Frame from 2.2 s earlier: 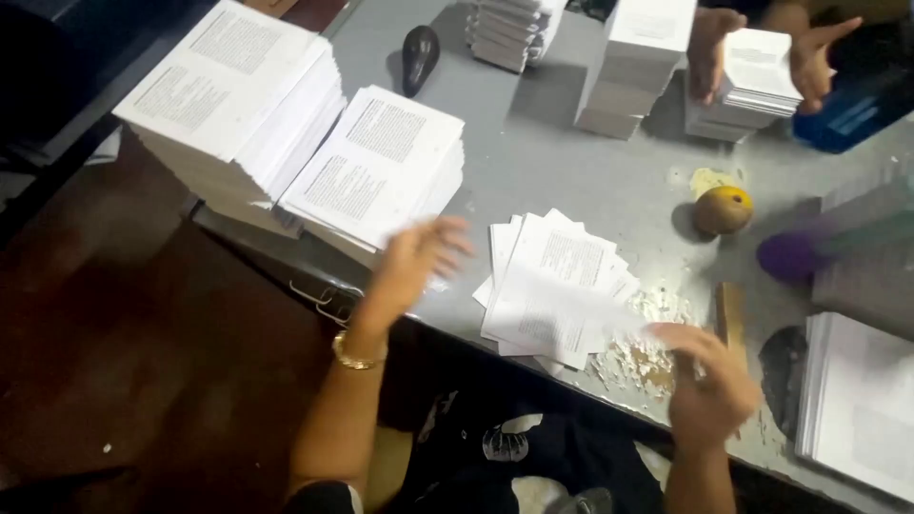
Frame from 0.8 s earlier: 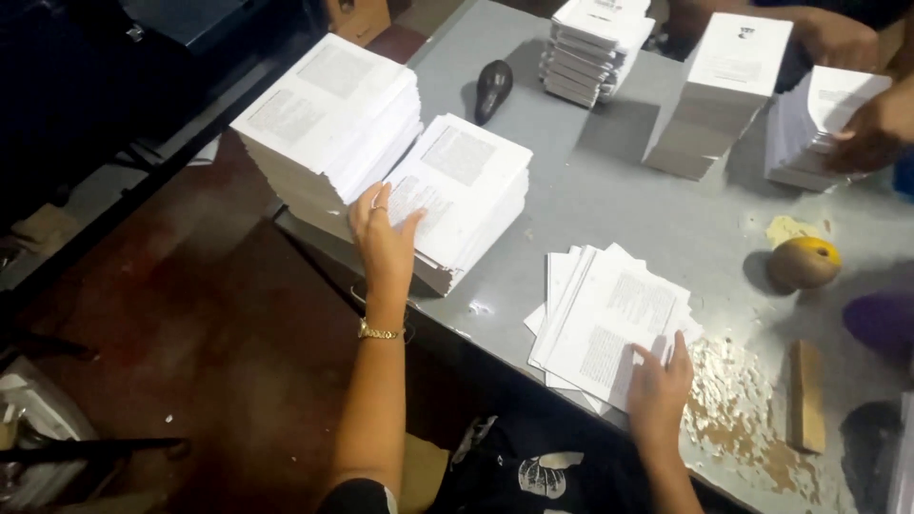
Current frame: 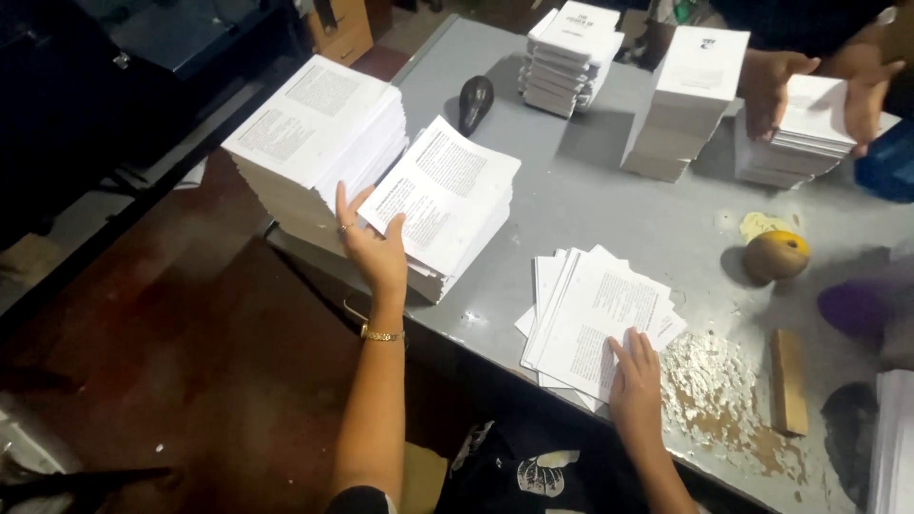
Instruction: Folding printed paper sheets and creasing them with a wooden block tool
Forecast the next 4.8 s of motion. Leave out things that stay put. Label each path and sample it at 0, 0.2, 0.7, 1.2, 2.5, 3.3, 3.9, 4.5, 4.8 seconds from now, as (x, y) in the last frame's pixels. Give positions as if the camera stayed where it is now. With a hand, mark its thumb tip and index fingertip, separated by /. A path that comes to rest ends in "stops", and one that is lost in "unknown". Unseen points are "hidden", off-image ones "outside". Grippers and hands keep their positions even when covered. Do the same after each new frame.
folded printed sheet: (440, 191) (458, 199) (617, 396) (606, 409) (658, 359) (653, 352) (646, 347) (651, 355) (667, 366)
left hand: (401, 217)/(339, 183) (412, 212)/(395, 237) (553, 324)/(559, 318) (559, 341)/(538, 354) (580, 323)/(596, 312) (605, 341)/(601, 334) (585, 338)/(576, 333) (590, 353)/(583, 340) (605, 369)/(603, 364)
right hand: (620, 366)/(612, 342) (620, 367)/(612, 342) (762, 406)/(765, 358) (731, 418)/(741, 412) (731, 384)/(725, 375) (724, 382)/(724, 374) (687, 383)/(716, 363) (696, 397)/(712, 378) (671, 397)/(715, 372)

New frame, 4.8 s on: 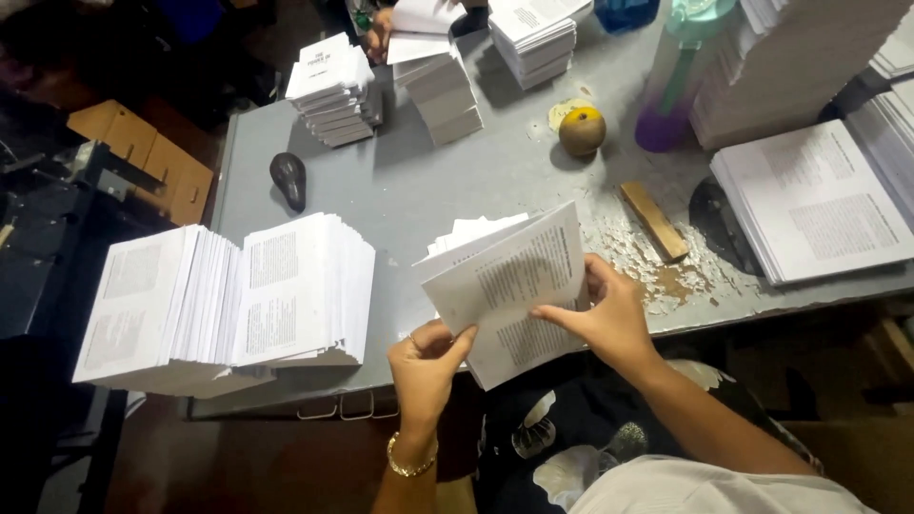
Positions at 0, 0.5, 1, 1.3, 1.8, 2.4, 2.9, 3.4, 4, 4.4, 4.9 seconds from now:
wooden block: (653, 220) (653, 220) (653, 220) (653, 220) (653, 220) (653, 220) (653, 220) (653, 220) (653, 220) (641, 212) (614, 212)
folded printed sheet: (510, 296) (505, 306) (514, 308) (516, 304) (543, 290) (569, 274) stops
left hand: (474, 331)/(470, 328) (459, 330)/(450, 313) (467, 333)/(461, 321) (470, 326)/(467, 336) (511, 298)/(490, 290) (529, 281)/(519, 261) (592, 301)/(612, 283) (602, 304)/(612, 287) (602, 308)/(613, 289) (604, 310)/(607, 295) (605, 310)/(598, 301)
right hand: (534, 315)/(555, 270) (569, 304)/(574, 290) (581, 294)/(581, 288) (580, 283)/(579, 280) (595, 279)/(593, 271) (616, 265)/(616, 261) (615, 262)/(616, 262) (606, 230)/(606, 235) (604, 207)/(601, 204) (645, 223)/(633, 196) (610, 214)/(599, 204)

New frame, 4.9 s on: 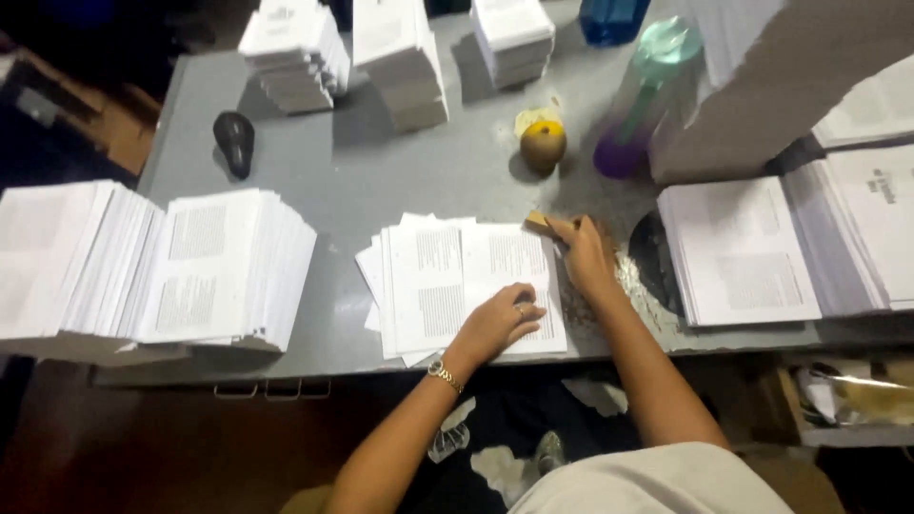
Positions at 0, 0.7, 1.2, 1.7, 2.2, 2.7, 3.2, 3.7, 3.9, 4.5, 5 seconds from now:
wooden block: (566, 233) (607, 336) (622, 289) (629, 294) stops
small pile of folded sheets: (417, 288) (417, 288) (417, 288) (417, 288) (450, 363) (502, 347) (507, 322) (516, 313) (514, 324) (514, 312) (571, 260)
folded printed sheet: (514, 287) (511, 295) (495, 319) (428, 291) hidden hidden hidden hidden hidden hidden hidden
left hand: (539, 328)/(535, 317) (537, 335)/(536, 312) (480, 362)/(487, 336) (422, 322)/(408, 304) (389, 402)/(378, 395) (463, 381)/(453, 363) (495, 333)/(434, 286) (488, 321)/(466, 305) (499, 330)/(465, 303) (475, 322)/(467, 312) (526, 309)/(511, 292)
right hand: (562, 234)/(554, 221) (619, 351)/(595, 332) (614, 308)/(632, 274) (515, 308)/(534, 277) (481, 367)/(492, 307) (541, 358)/(553, 315) (568, 315)/(599, 258) (560, 314)/(566, 281) (558, 326)/(611, 273) (557, 320)/(566, 287) (622, 295)/(629, 278)

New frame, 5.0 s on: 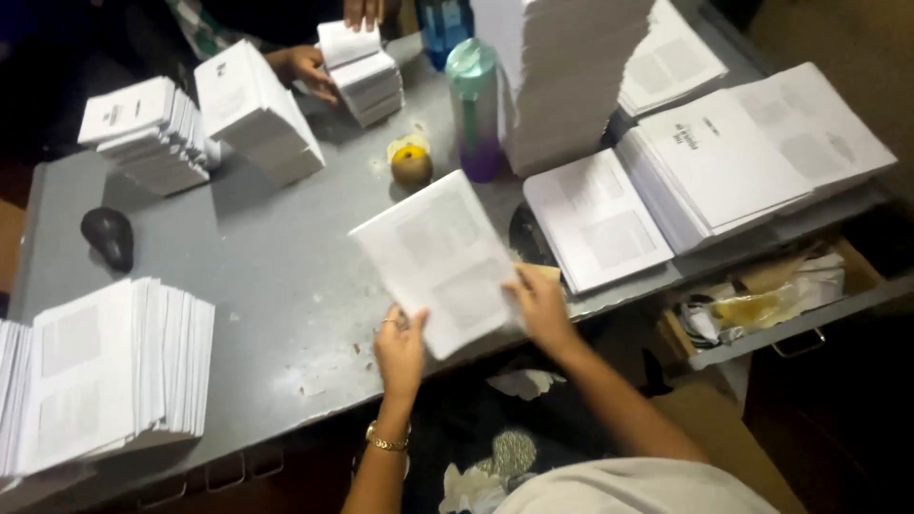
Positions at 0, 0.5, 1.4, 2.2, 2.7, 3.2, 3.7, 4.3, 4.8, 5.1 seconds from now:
small pile of folded sheets: (440, 263) (608, 203) (598, 212) hidden hidden (431, 318) stops
folded printed sheet: hidden hidden (91, 377) (91, 377) (83, 377) (163, 409) (201, 503) outside (353, 354) (348, 332)
left hand: (424, 319)/(409, 307) (572, 229)/(552, 223) (573, 246)/(543, 231) (49, 451)/(40, 449) (97, 426)/(1, 461) (75, 466)/(68, 462) (136, 502)/(130, 497) outside (79, 428)/(2, 465) (87, 427)/(16, 459)
right hand: (504, 280)/(509, 263) (658, 235)/(665, 219) (661, 242)/(659, 243) (445, 326)/(443, 301) (439, 323)/(440, 304) (421, 330)/(418, 311) (291, 415)/(269, 348) (268, 470)/(260, 469) (423, 336)/(415, 323) (441, 331)/(420, 326)

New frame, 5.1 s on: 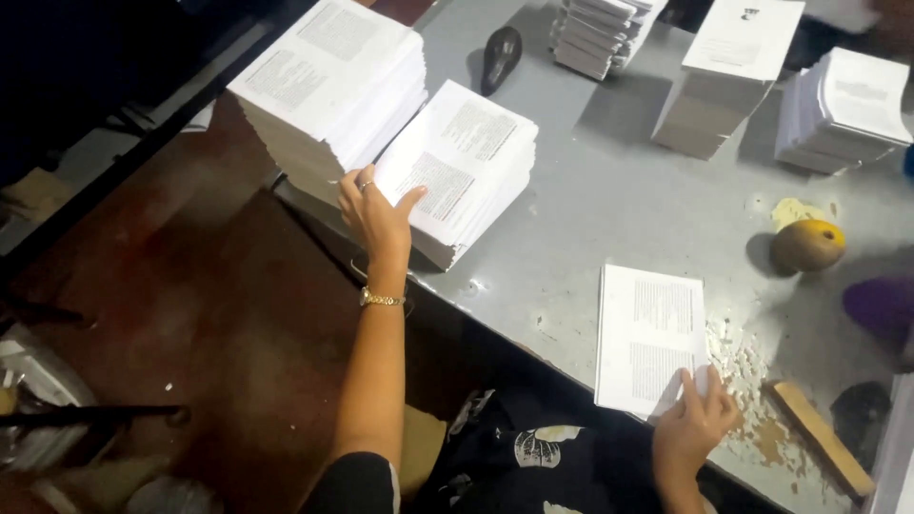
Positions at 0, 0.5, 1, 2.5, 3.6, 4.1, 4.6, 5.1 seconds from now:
printed sheet with wallet picture: (451, 160) (456, 155) (476, 161) (617, 406) (624, 406) (610, 431) (686, 356) (681, 355)
left hand: (422, 192)/(373, 168) (430, 188)/(396, 145) (455, 192)/(447, 195) (594, 343)/(583, 332) (594, 342)/(586, 333) (584, 279)/(605, 293) (667, 410)/(687, 383) (670, 394)/(683, 361)
right hand: (692, 395)/(682, 374) (722, 415)/(713, 380) (707, 400)/(701, 378) (706, 451)/(719, 424) (718, 451)/(737, 423) (672, 450)/(679, 422) (670, 411)/(653, 418) (673, 416)/(658, 428)

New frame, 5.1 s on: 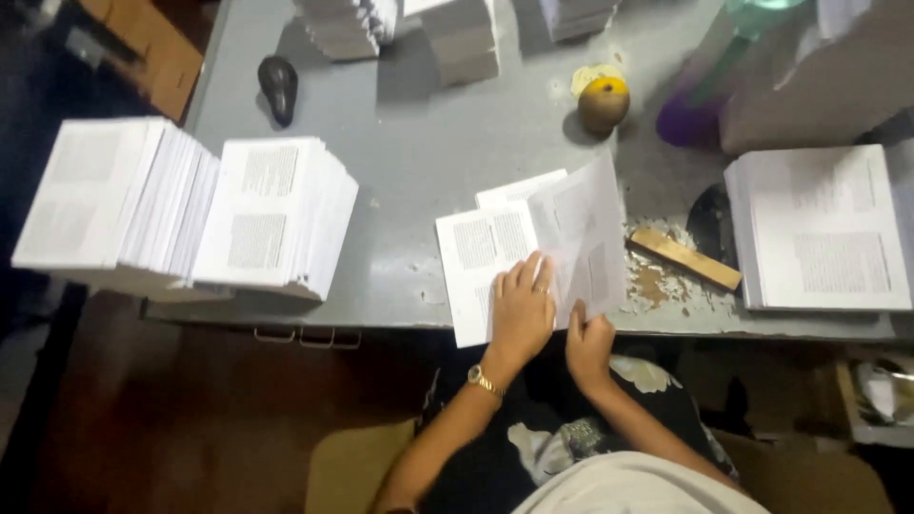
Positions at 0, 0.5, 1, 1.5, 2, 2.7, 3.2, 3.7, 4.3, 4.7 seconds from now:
printed sheet with wallet picture: (540, 257) (509, 264) (498, 281) (501, 295) (500, 298) (523, 307) (526, 331) (526, 355) stops
left hand: (549, 294)/(549, 260) (546, 299)/(537, 273) (448, 333)/(436, 332) (467, 317)/(455, 302) (472, 307)/(456, 304) (476, 331)/(467, 330) (464, 346)/(454, 344) (464, 355)/(452, 361) (470, 366)/(469, 353) (462, 362)/(460, 355)
right hand: (579, 307)/(575, 323) (549, 309)/(545, 271) (543, 309)/(538, 283) (553, 319)/(541, 295) (549, 322)/(529, 299) (566, 324)/(577, 296) (599, 362)/(610, 342) (613, 402)/(618, 382) (614, 407)/(619, 397) (613, 407)/(618, 394)

